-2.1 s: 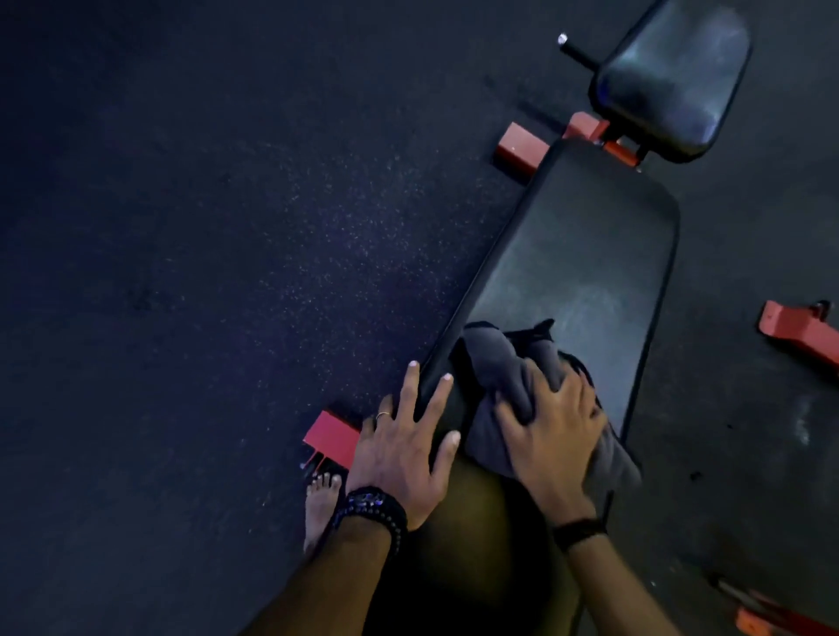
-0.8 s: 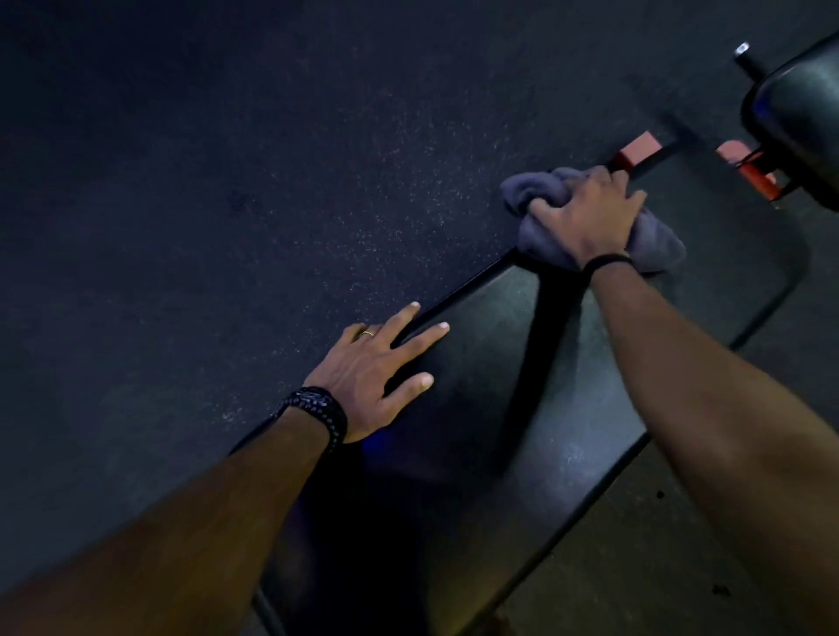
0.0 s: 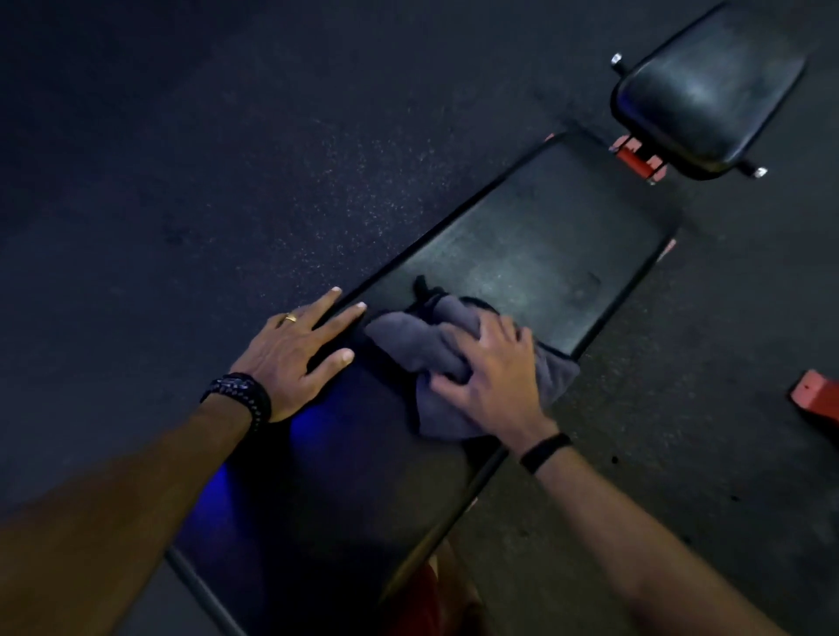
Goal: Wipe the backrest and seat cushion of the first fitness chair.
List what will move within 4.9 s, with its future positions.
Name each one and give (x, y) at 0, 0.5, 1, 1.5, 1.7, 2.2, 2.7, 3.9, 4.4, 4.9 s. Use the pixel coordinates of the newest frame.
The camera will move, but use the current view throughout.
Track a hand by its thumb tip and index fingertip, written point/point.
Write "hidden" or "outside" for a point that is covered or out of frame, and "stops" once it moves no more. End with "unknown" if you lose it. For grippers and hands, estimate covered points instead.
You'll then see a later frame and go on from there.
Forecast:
grey cleaning cloth: (452, 354) (487, 361) (581, 257) (562, 320) (640, 243) (631, 250) (570, 298) (546, 251) (536, 243) (555, 253)
left hand: (350, 350)/(359, 302) (349, 347)/(369, 308) (350, 353)/(364, 318) (495, 313)/(496, 269) (499, 312)/(499, 266) (497, 315)/(499, 269) (496, 314)/(497, 269) (498, 314)/(495, 270) (501, 313)/(493, 273) (501, 312)/(500, 265)
right hand: (432, 372)/(442, 332) (457, 373)/(488, 345) (560, 256)/(590, 258) (543, 318)/(578, 310) (629, 234)/(661, 240) (621, 242)/(655, 242) (553, 289)/(583, 277) (526, 256)/(536, 235) (519, 254)/(526, 229) (537, 265)/(550, 241)

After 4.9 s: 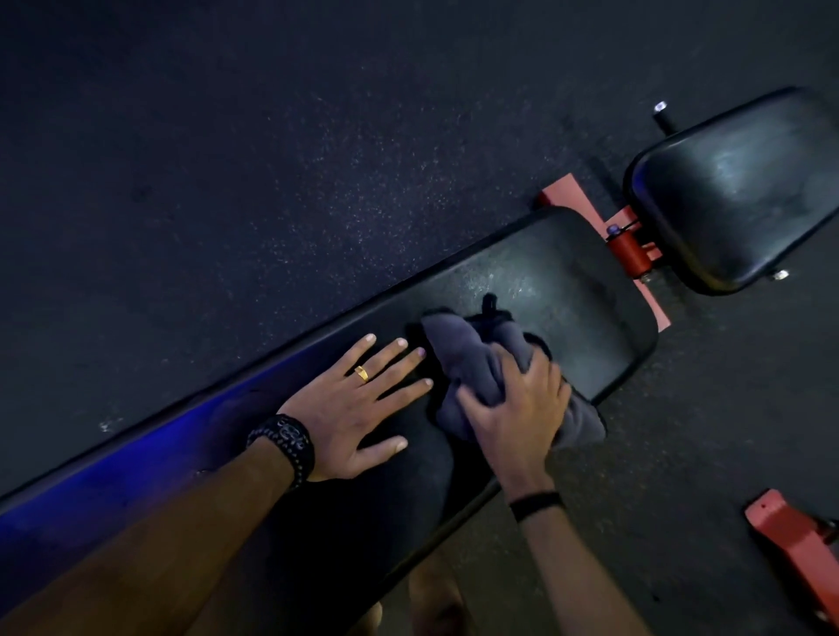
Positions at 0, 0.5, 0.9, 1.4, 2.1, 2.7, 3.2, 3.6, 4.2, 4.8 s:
grey cleaning cloth: (492, 374) (487, 324) (526, 239) (511, 249) (562, 372) (637, 352) (560, 212) (635, 286) (650, 313) (635, 344)
left hand: (404, 437)/(423, 373) (403, 434)/(421, 373) (401, 436)/(421, 374) (402, 437)/(425, 373) (523, 325)/(520, 286) (528, 324)/(519, 286) (521, 321)/(519, 284) stops
right hand: (464, 385)/(493, 354) (457, 328)/(486, 303) (470, 214)/(497, 207) (482, 245)/(508, 229) (534, 382)/(562, 360) (630, 343)/(648, 341) (524, 185)/(544, 182) (616, 260)/(640, 264) (644, 302)/(662, 304) (627, 334)/(656, 342)

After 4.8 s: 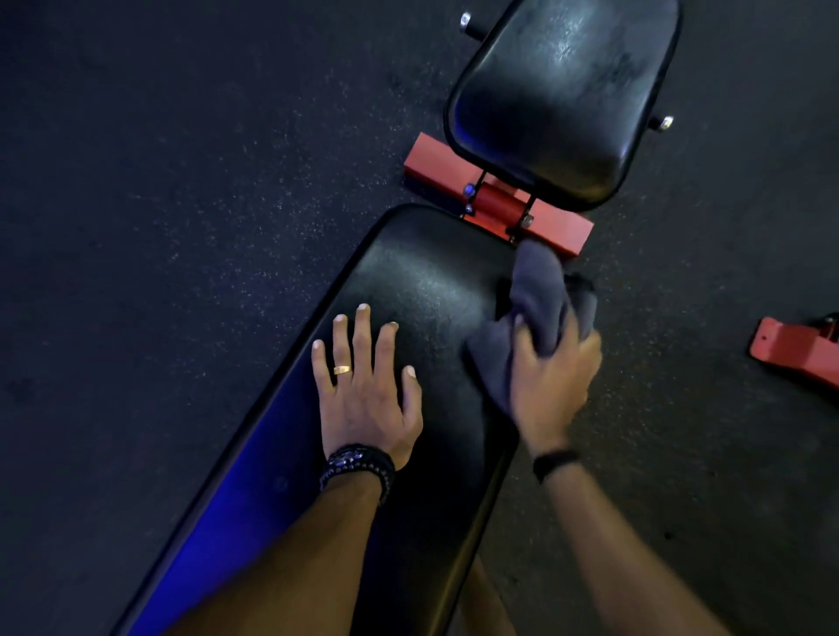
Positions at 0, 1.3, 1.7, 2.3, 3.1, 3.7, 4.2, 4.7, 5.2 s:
grey cleaning cloth: (535, 321) (555, 299) (552, 300) (552, 287) (424, 374) (361, 415) (363, 382) outside outside
left hand: (402, 371)/(384, 328) (404, 372)/(384, 330) (404, 373)/(385, 330) (404, 371)/(385, 328) (336, 444)/(320, 395) (302, 531)/(288, 471) (298, 527)/(286, 465) outside outside
right hand: (519, 320)/(556, 303) (544, 288)/(572, 284) (547, 290)/(576, 282) (551, 262)/(575, 257) (395, 393)/(402, 348) (334, 444)/(332, 391) (328, 402)/(342, 357) outside outside

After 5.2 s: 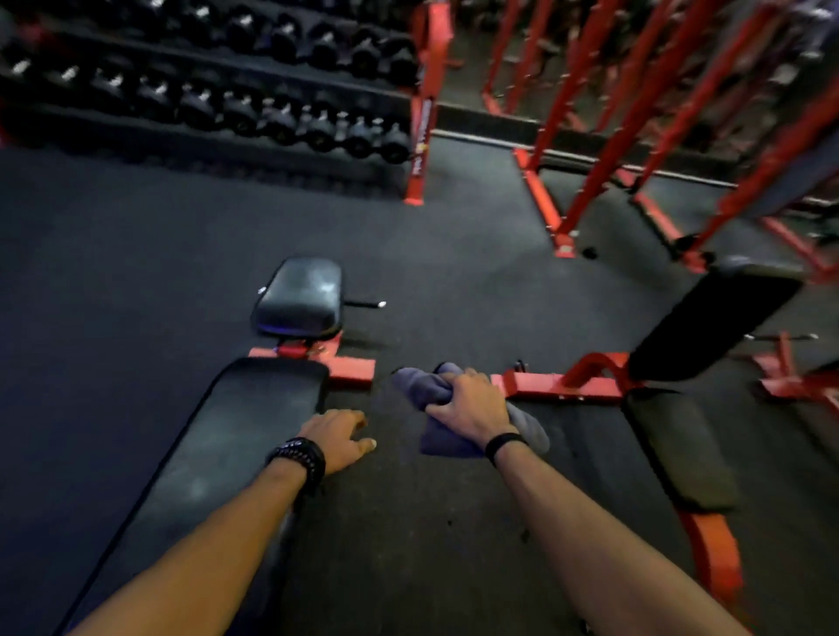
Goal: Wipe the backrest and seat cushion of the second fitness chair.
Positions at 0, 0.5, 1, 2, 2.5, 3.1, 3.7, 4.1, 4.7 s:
grey cleaning cloth: (452, 409) (774, 484) outside (753, 266) (757, 265) (772, 264) (800, 268) (796, 277) (821, 279)
left hand: (375, 441)/(363, 426) (665, 427)/(651, 408) (795, 331)/(772, 299) (770, 232)/(739, 222) (749, 221)/(719, 218) (756, 225)/(738, 224) (825, 250)/(808, 240) (823, 258)/(815, 246) outside/(836, 256)
right hand: (428, 406)/(436, 387) (748, 465)/(754, 456) outside (741, 265)/(741, 251) (739, 251)/(733, 254) (747, 250)/(751, 248) (811, 259)/(805, 267) (812, 264)/(796, 272) (822, 263)/(827, 271)

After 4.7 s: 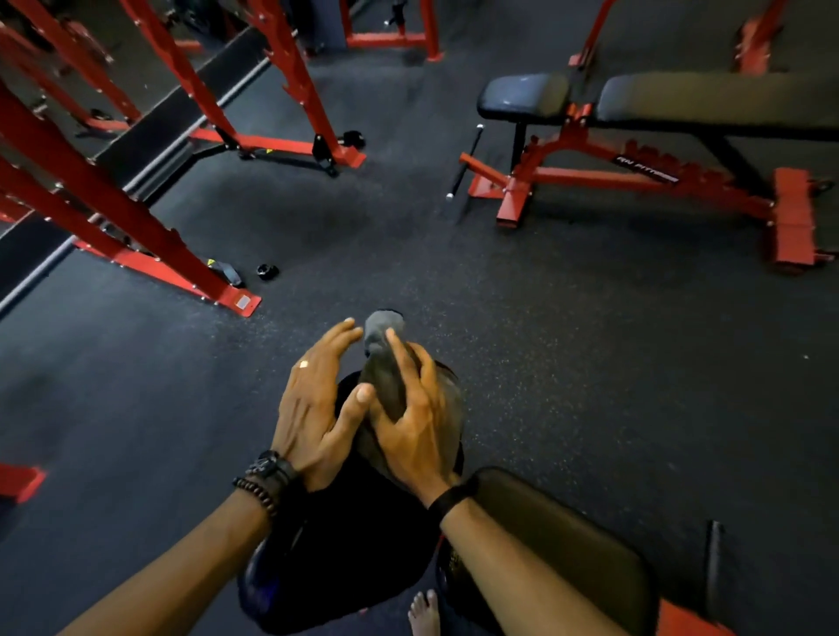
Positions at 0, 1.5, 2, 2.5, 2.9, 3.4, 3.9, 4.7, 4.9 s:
grey cleaning cloth: (396, 391) (452, 430) (468, 452) (458, 521) (459, 486) (441, 534) (420, 571) (413, 574) (347, 590)
left hand: (369, 380)/(364, 327) (426, 451)/(419, 411) unknown
right hand: (362, 387)/(388, 336) (454, 426)/(441, 411) (463, 440)/(464, 430) (453, 511)/(457, 501) (462, 470)/(462, 465) (440, 521)/(449, 513) (430, 562)/(442, 558) (419, 576)/(427, 572) (336, 602)/(375, 562)

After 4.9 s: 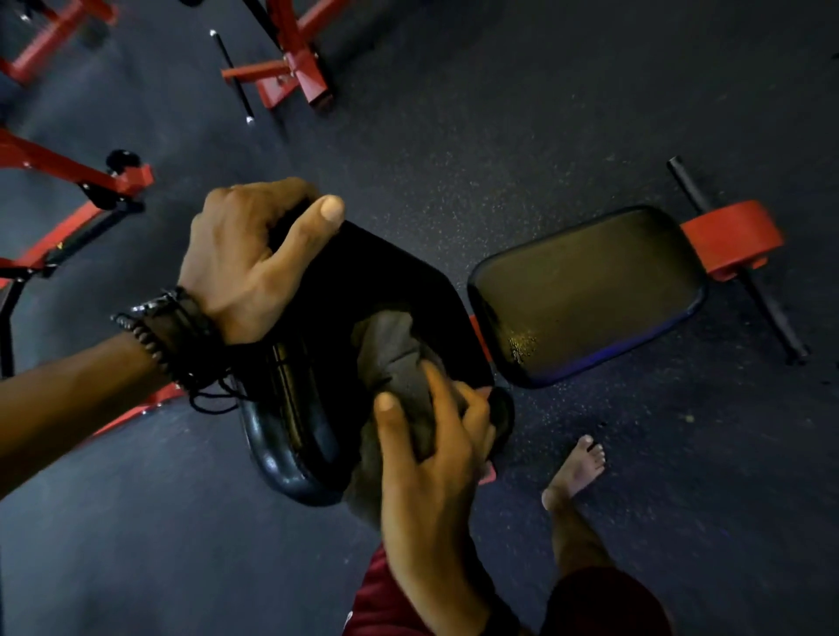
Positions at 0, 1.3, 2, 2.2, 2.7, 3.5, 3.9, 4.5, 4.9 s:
grey cleaning cloth: (400, 393) (448, 278) (480, 337) (463, 318) (494, 375) (451, 291) (464, 319) (426, 289) (323, 320)
left hand: (327, 182)/(332, 220) (330, 181)/(320, 160) (336, 182)/(326, 151) (333, 183)/(322, 139) (351, 197)/(332, 140) (351, 203)/(329, 140) (351, 203)/(323, 135) (322, 175)/(300, 106) (241, 135)/(251, 78)
right hand: (388, 401)/(411, 359) (435, 257)/(454, 254) (474, 310)/(485, 303) (447, 286)/(471, 275) (481, 344)/(490, 333) (417, 257)/(441, 255) (443, 282)/(464, 292) (401, 242)/(418, 245) (277, 326)/(308, 248)

